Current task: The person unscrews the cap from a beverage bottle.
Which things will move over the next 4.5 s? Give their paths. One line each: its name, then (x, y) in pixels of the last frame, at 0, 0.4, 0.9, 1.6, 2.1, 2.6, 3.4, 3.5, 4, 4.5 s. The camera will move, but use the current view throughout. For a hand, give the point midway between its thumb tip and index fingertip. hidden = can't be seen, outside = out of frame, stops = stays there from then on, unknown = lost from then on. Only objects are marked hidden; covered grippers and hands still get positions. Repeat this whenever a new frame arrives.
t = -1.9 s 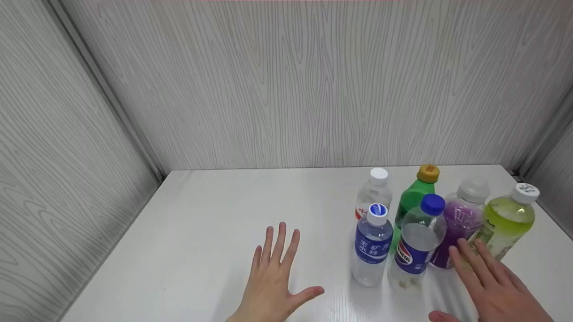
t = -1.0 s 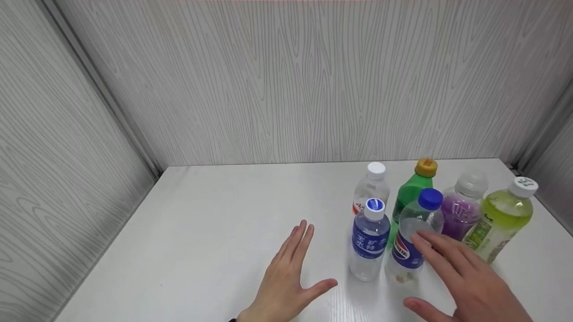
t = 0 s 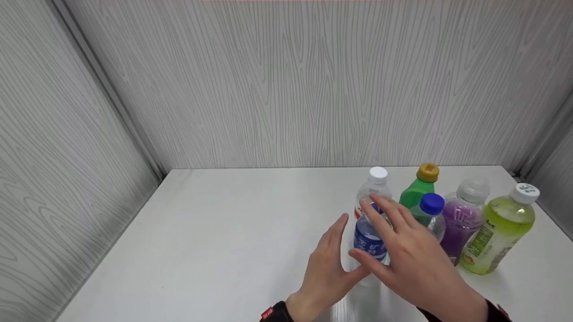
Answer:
clear Pocari Sweat bottle with blue label: (370, 246) (370, 246) (364, 253) (357, 255) (342, 263) (331, 268) (336, 274) (334, 274) (332, 282) (334, 276)
white bottle cap with blue top: (377, 209) (377, 209) (371, 221) (372, 224) (364, 236) (361, 240) (371, 249) (371, 250) (369, 264) (373, 255)
left hand: (358, 232) (364, 235) (369, 237) (362, 238) (348, 245) (338, 253) (346, 263) (346, 264) (348, 280) (348, 270)
right hand: (352, 220) (351, 220) (357, 219) (357, 219) (352, 226) (343, 231) (356, 239) (355, 240) (352, 252) (347, 236)

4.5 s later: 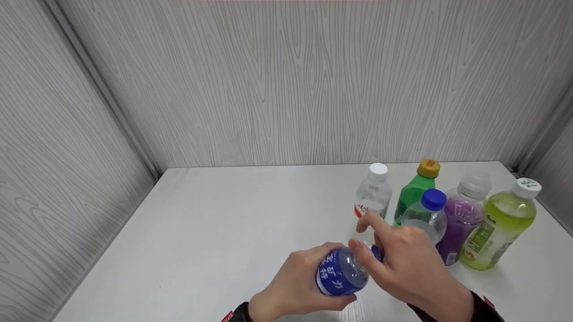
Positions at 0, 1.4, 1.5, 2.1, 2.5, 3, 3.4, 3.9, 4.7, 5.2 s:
left hand: (348, 268) (347, 270) (347, 265) (341, 254) (343, 256) (348, 267) (346, 260) (342, 255) (347, 266) (343, 256)

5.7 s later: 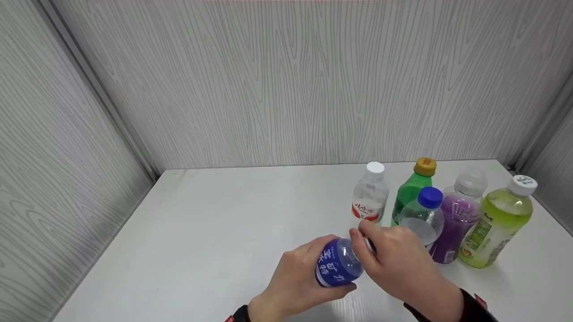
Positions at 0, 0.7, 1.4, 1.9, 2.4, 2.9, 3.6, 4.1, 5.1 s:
clear Pocari Sweat bottle with blue label: (334, 267) (330, 273) (335, 267) (333, 274) (333, 280) (335, 267) (332, 273) stops
white bottle cap with blue top: (370, 244) (371, 246) (372, 247) (372, 257) (373, 251) (374, 245) (371, 253) stops
left hand: (343, 258) (345, 267) (343, 258) (348, 269) (349, 277) (342, 257) (346, 269) stops
right hand: (348, 235) (343, 245) (351, 236) (353, 245) (349, 255) (349, 235) (352, 244) (344, 238) (345, 241)

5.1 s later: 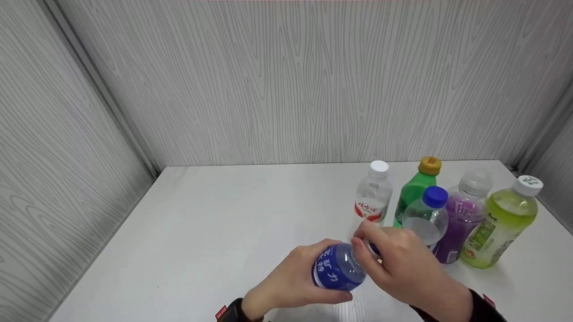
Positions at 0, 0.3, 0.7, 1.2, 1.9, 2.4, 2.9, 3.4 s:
clear Pocari Sweat bottle with blue label: (332, 271) (333, 271) (335, 262) (335, 265) (334, 268) (336, 267) (334, 270) (321, 251)
left hand: (347, 267) (348, 267) (342, 252) (345, 256) (347, 261) (347, 259) (348, 264) (335, 245)
right hand: (349, 240) (348, 239) (348, 227) (347, 234) (345, 235) (346, 234) (356, 231) (361, 224)

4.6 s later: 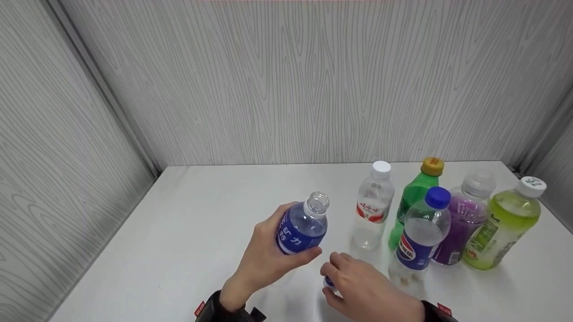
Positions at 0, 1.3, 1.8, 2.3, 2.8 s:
clear Pocari Sweat bottle with blue label: hidden (301, 237) (302, 238) (308, 239) (321, 251)

